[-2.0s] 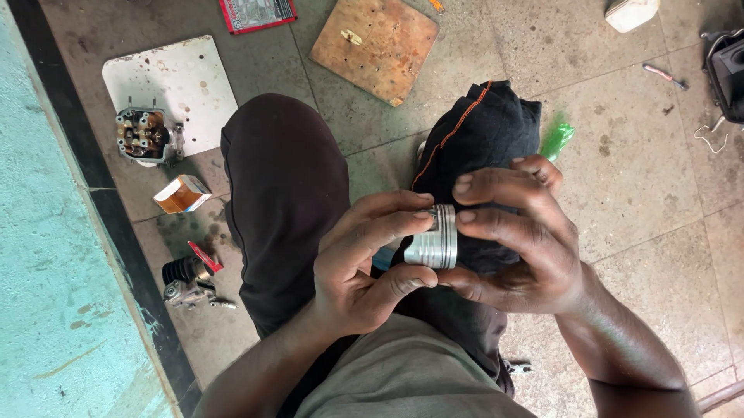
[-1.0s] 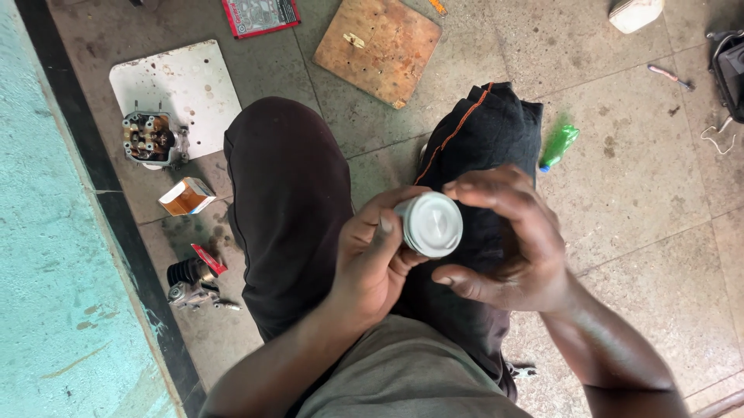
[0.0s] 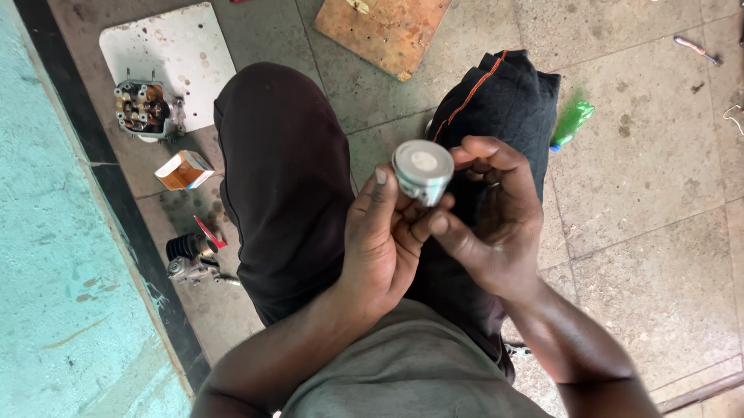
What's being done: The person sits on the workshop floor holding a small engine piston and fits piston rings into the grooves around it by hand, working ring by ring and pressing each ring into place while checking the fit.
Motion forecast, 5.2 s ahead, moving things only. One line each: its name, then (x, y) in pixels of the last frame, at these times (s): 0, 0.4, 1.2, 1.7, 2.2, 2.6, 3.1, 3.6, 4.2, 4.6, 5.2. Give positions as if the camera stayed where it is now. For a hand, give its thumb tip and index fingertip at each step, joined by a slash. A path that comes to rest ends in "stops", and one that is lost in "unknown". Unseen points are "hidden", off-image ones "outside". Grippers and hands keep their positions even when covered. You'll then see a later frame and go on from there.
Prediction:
small silver engine piston: (422, 172) (431, 171) (436, 181) (456, 212) (456, 215) (457, 206) (421, 179) (389, 165) (394, 181) (405, 182) (391, 182)
left hand: (379, 174)/(424, 167) (406, 188)/(412, 169) (436, 218)/(404, 173) (475, 238)/(448, 234) (480, 244)/(449, 241) (490, 242)/(441, 227) (425, 225)/(385, 180) (348, 194)/(376, 153) (346, 193)/(385, 159) (354, 197)/(391, 165) (331, 181)/(385, 151)
right hand: (430, 227)/(467, 154) (454, 198)/(471, 167) (454, 199)/(459, 186) (475, 226)/(447, 194) (481, 228)/(445, 196) (488, 230)/(453, 191) (500, 242)/(481, 210) (625, 370)/(626, 340) (659, 349)/(679, 330) unknown

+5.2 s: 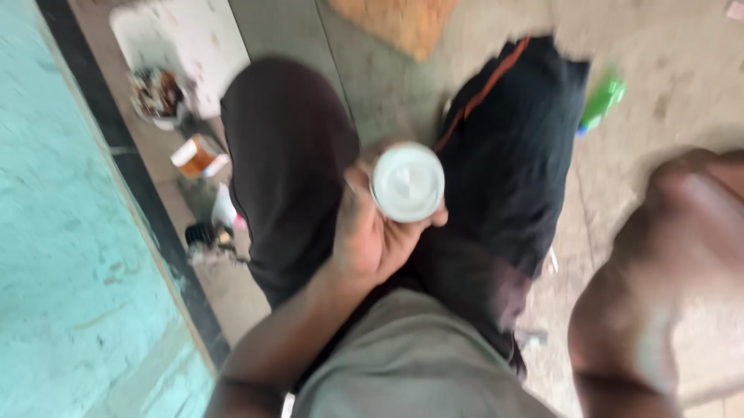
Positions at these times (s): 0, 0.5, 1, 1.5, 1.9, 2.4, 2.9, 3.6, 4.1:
small silver engine piston: (407, 182) (438, 189) (458, 213) (481, 213) (483, 214) (480, 206) (488, 174) (454, 202) (445, 246)
left hand: (345, 179)/(402, 150) (396, 153)/(443, 159) (420, 168)/(457, 184) (494, 248)/(479, 181) (498, 240)/(474, 186) (498, 235)/(471, 176) (404, 212)/(351, 138) (434, 249)/(426, 121) (423, 279)/(553, 216)
right hand: (571, 110)/(659, 32) (474, 238)/(544, 164) (443, 238)/(556, 149) (448, 229)/(614, 166) (449, 227)/(605, 165) (449, 236)/(592, 155) (458, 209)/(606, 93) (440, 233)/(558, 100) (442, 270)/(534, 134)

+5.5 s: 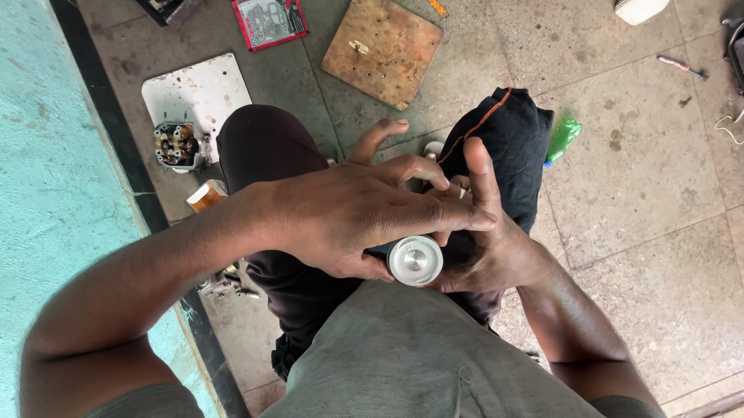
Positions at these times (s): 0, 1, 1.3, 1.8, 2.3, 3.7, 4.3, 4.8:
small silver engine piston: (415, 260) (451, 219) (436, 202) (455, 167) (515, 171) (622, 232) (685, 256) (703, 275)
left hand: (401, 286)/(480, 220) (270, 249)/(228, 207) (250, 306)/(206, 239) (299, 181)/(286, 168) (358, 167)/(333, 142) (595, 261)/(615, 197) (492, 139)/(499, 112) (488, 161)/(496, 132)
right hand: (423, 277)/(473, 157) (445, 262)/(497, 110) (429, 242)/(508, 86) (440, 200)/(569, 96) (482, 194)/(660, 150) (585, 250)/(669, 230) (648, 268)/(726, 270) (658, 284)/outside

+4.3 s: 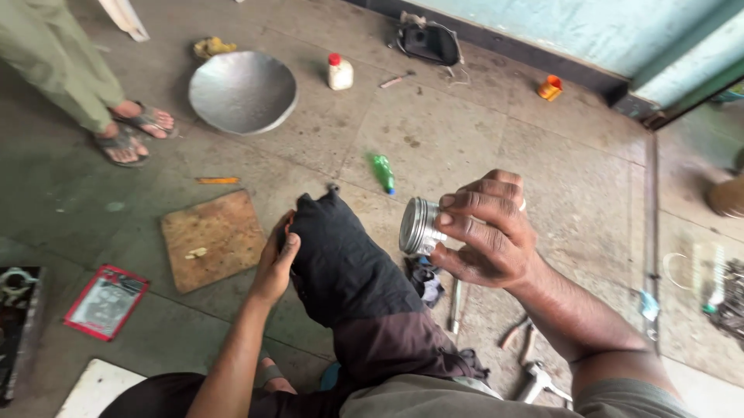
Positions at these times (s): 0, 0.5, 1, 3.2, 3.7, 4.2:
small silver engine piston: (423, 228) (443, 228) (462, 238) (307, 303) (341, 278) (367, 259)
left hand: (302, 234)/(295, 209) (317, 246)/(307, 221) (306, 252)/(296, 228) outside outside outside
right hand: (422, 248)/(440, 220) (437, 252)/(467, 224) (450, 262)/(488, 235) (312, 343)/(312, 274) unknown

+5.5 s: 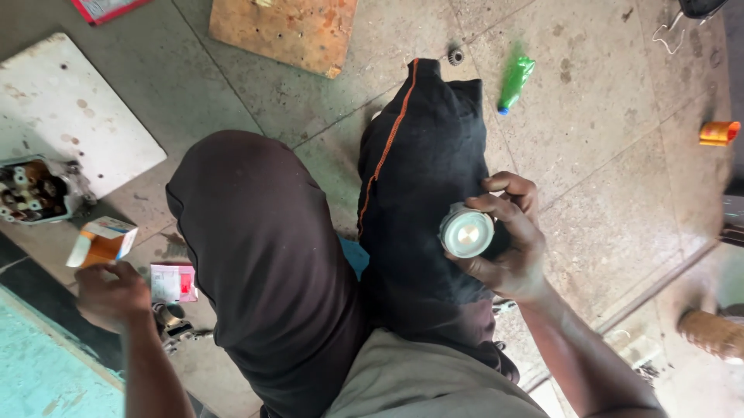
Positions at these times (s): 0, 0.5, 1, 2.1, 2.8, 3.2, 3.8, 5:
small silver engine piston: (467, 232) (472, 241) (452, 261) (448, 262) (408, 291) (393, 286) stops
tiny clear plastic packet of clips: hidden hidden (411, 204) (427, 210) (336, 220) (355, 223) (404, 236) (464, 198)
left hand: (111, 269)/(107, 277) (228, 256)/(197, 254) (409, 209)/(384, 156) (428, 211)/(414, 171) (340, 222)/(295, 189) (361, 226)/(328, 189) (423, 257)/(418, 234) (450, 220)/(451, 204)
right hand: (445, 255)/(469, 204) (442, 250)/(460, 198) (426, 266)/(439, 213) (412, 282)/(438, 203) (399, 285)/(379, 241) (404, 282)/(379, 204) (426, 225)/(427, 224) (467, 199)/(459, 176)

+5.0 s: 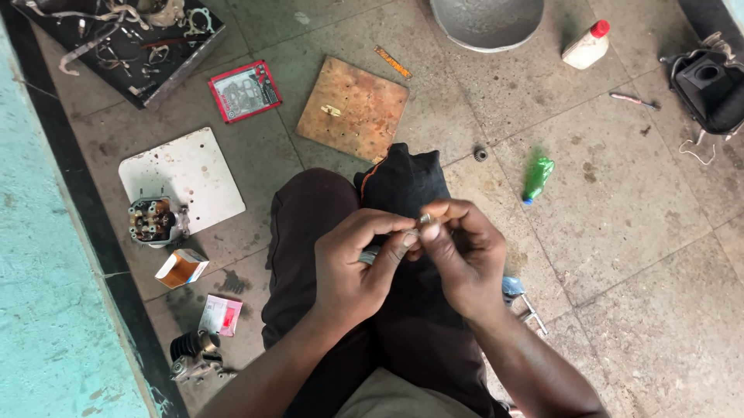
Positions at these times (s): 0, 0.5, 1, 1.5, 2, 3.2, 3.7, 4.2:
tiny clear plastic packet of clips: (423, 223) (442, 212) (400, 227) (391, 241) (387, 248) (391, 241) hidden hidden
left hand: (409, 232)/(408, 221) (320, 244)/(321, 239) (295, 250)/(293, 237) (373, 248)/(373, 232) (372, 254)/(375, 236) (373, 254)/(369, 248) unknown
right hand: (429, 228)/(425, 213) (449, 211)/(445, 200) (411, 228)/(407, 210) (406, 242)/(398, 224) (396, 238)/(393, 233) (401, 234)/(395, 241) unknown

